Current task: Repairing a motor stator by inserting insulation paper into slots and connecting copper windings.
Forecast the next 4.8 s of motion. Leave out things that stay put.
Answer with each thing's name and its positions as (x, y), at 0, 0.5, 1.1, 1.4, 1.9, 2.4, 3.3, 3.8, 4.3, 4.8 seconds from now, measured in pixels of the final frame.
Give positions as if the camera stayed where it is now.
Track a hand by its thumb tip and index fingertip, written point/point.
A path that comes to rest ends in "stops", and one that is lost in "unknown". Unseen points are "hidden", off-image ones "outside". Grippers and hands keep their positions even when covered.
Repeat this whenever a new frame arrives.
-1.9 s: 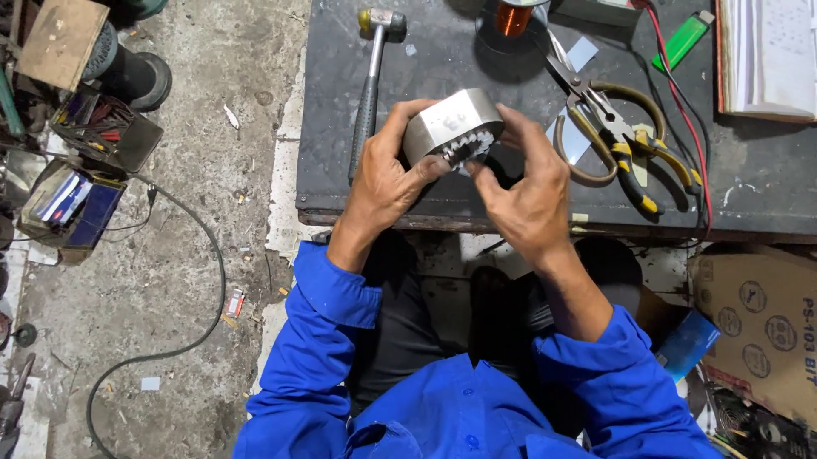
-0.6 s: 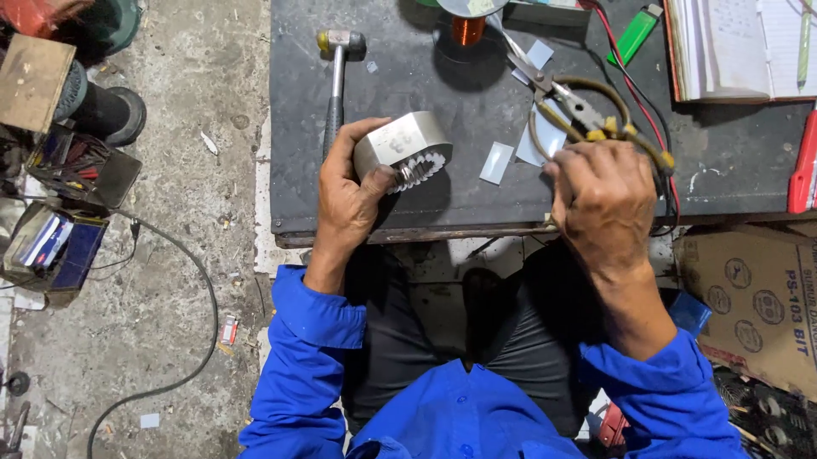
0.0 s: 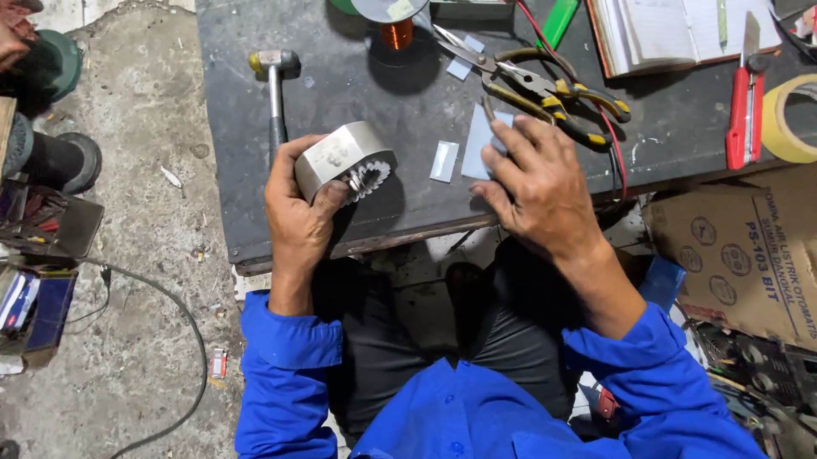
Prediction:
large insulation paper sheet: (485, 143) (512, 190) (489, 162) (441, 171) (392, 176) (365, 190) (369, 190) (400, 185) (444, 181) (488, 127)
left hand: (344, 185)/(324, 141) (343, 178)/(323, 145) (363, 172)/(328, 152) (365, 172)/(336, 146) (303, 176)/(332, 145) (311, 178)/(339, 153) (307, 175)/(334, 147) (313, 181)/(325, 144) (340, 229)/(305, 195) (344, 212)/(318, 192)
right hand: (467, 185)/(483, 151) (529, 215)/(520, 202) (508, 170)/(514, 164) (472, 169)/(468, 157) (417, 175)/(427, 165) (415, 183)/(397, 178) (424, 173)/(424, 163) (468, 169)/(452, 168) (516, 162)/(521, 142) (467, 154)/(473, 126)

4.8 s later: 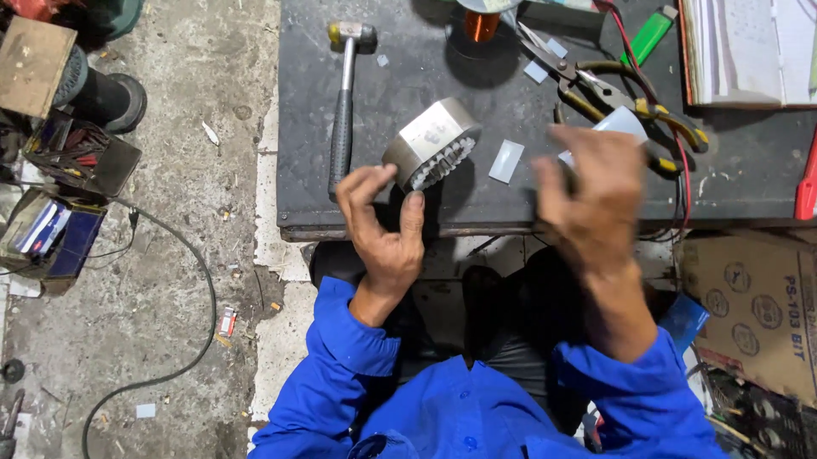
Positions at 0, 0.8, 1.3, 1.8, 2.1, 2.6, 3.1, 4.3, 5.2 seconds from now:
large insulation paper sheet: (615, 130) (597, 156) stops
small insulation paper strip: (506, 161) (526, 151) (534, 149) (529, 152) (526, 155) (485, 173) (454, 173) (491, 247) (475, 256)
left hand: (411, 195)/(391, 170) (416, 187)/(377, 148) (441, 183)/(374, 140) (437, 181)/(376, 139) (439, 180)/(377, 140) (443, 182)/(380, 142) (437, 197)/(366, 153) (482, 233)/(474, 228) (508, 260)/(502, 246)
right hand: (540, 158)/(552, 131) (538, 130)/(536, 124) (559, 65)/(554, 85) (534, 161)/(542, 112) (532, 164)/(547, 133) (500, 187)/(501, 179) (469, 179)/(472, 167) (496, 243)/(497, 229) (495, 253)/(499, 256)

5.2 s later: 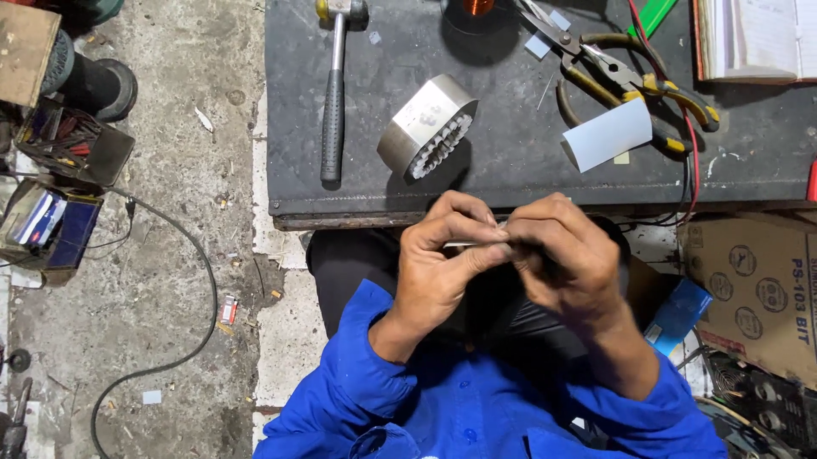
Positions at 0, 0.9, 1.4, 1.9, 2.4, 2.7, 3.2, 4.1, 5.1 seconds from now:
small insulation paper strip: (475, 242) (440, 219) (447, 229) (452, 154) (442, 159) hidden hidden hidden (517, 146)
left hand: (508, 248)/(502, 232) (464, 218)/(454, 202) (465, 232)/(463, 212) (395, 166)/(351, 118) (401, 161)/(390, 116) (405, 164)/(395, 120) (423, 177)/(395, 135) (358, 164)/(352, 131) (432, 233)/(429, 226)
right hand: (495, 239)/(500, 242) (469, 231)/(467, 208) (468, 223)/(460, 222) (460, 165)/(458, 164) (446, 165)/(445, 168) (446, 161)/(445, 166) (450, 147)/(442, 161) (470, 157)/(449, 151) (532, 149)/(532, 155)

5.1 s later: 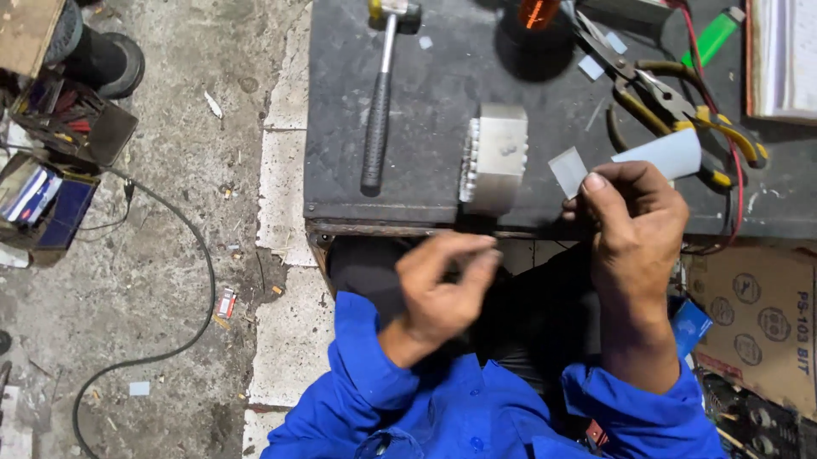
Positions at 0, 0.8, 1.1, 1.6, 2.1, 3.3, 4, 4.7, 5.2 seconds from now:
small insulation paper strip: (568, 171) (536, 254) (497, 242) (486, 233) (477, 252) (517, 239) (524, 246) (532, 251) (538, 249)
metal scissors with loop handles: (641, 92) (641, 92) (641, 92) (641, 92) (625, 97) (577, 296) (588, 301) (595, 304) (601, 302)
yellow and black pliers: (693, 119) (699, 113) (698, 93) (738, 76) outside stops
left hand: (491, 253)/(489, 246) (554, 252)/(556, 254) (520, 234)/(516, 228) (498, 231)/(497, 218) (497, 247)/(491, 257) (539, 237)/(541, 233) (548, 245)/(548, 238) (556, 252)/(556, 249) (562, 250)/(561, 245)
right hand: (593, 177)/(591, 183) (655, 136)/(676, 125) (657, 119)/(671, 95) (703, 85)/(705, 82) (649, 126)/(658, 89) (565, 320)/(584, 315) (563, 311)/(593, 313) (567, 311)/(601, 317) (570, 309)/(602, 314)

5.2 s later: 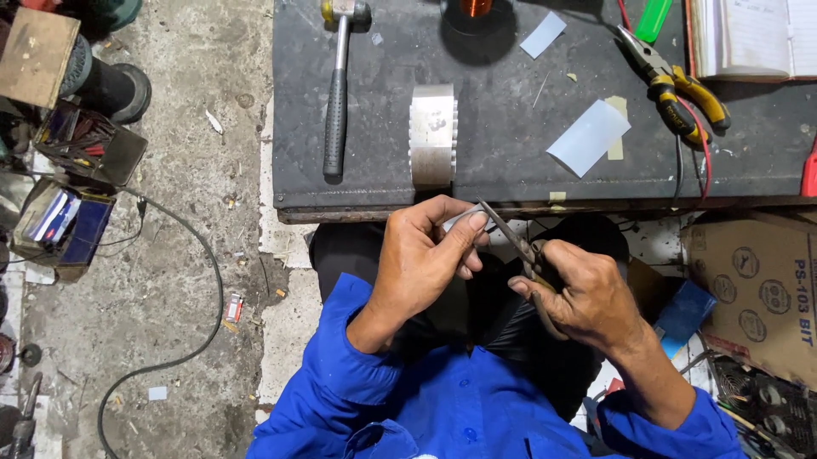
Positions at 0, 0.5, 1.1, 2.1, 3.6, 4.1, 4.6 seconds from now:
metal motor stator: (433, 135) (433, 135) (433, 135) (433, 135) (424, 117) (422, 118) (420, 123)
small insulation paper strip: (463, 218) (473, 217) (492, 219) (525, 251) hidden hidden hidden
metal scissors with loop handles: (535, 268) (541, 264) (614, 98) stops
left hand: (483, 216)/(487, 213) (490, 216)/(494, 213) (481, 216)/(497, 211) (509, 252)/(511, 250) (434, 141)/(420, 79) (428, 135)/(419, 81) (425, 142)/(416, 83)
right hand: (512, 278)/(546, 282) (518, 275)/(549, 275) (613, 121)/(644, 73) (529, 247)/(524, 245) unknown

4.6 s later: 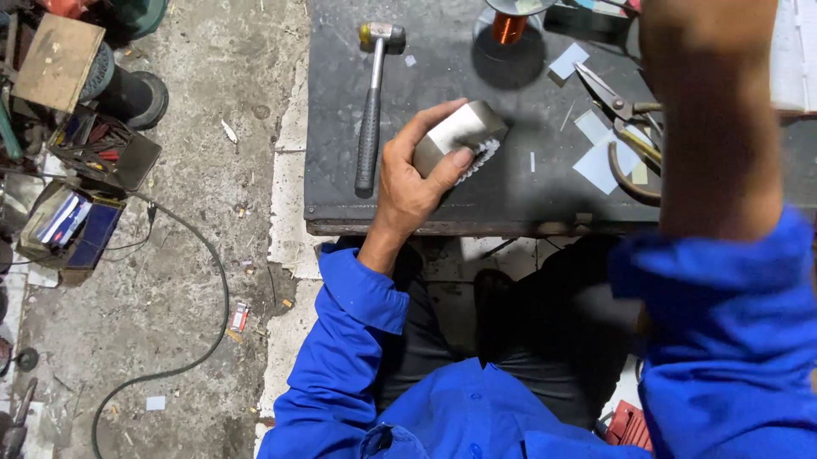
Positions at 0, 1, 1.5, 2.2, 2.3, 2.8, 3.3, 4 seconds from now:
green spool of copper wire: hidden (545, 262) (544, 271) (544, 300) (544, 296) (527, 293) (515, 279) (499, 320)
left hand: (470, 162)/(461, 106) (577, 271)/(541, 254) (560, 282)/(531, 258) (525, 261)/(521, 242) (519, 265)/(521, 261) (548, 304)/(533, 271) (527, 276)/(524, 245) (512, 342)/(510, 322)
right hand: (640, 11)/(679, 27) (585, 281)/(593, 247) (560, 256)/(561, 219) (547, 299)/(554, 274) (546, 296)/(556, 268) (546, 276)/(552, 267) (631, 263)/(626, 260) (536, 348)/(535, 333)

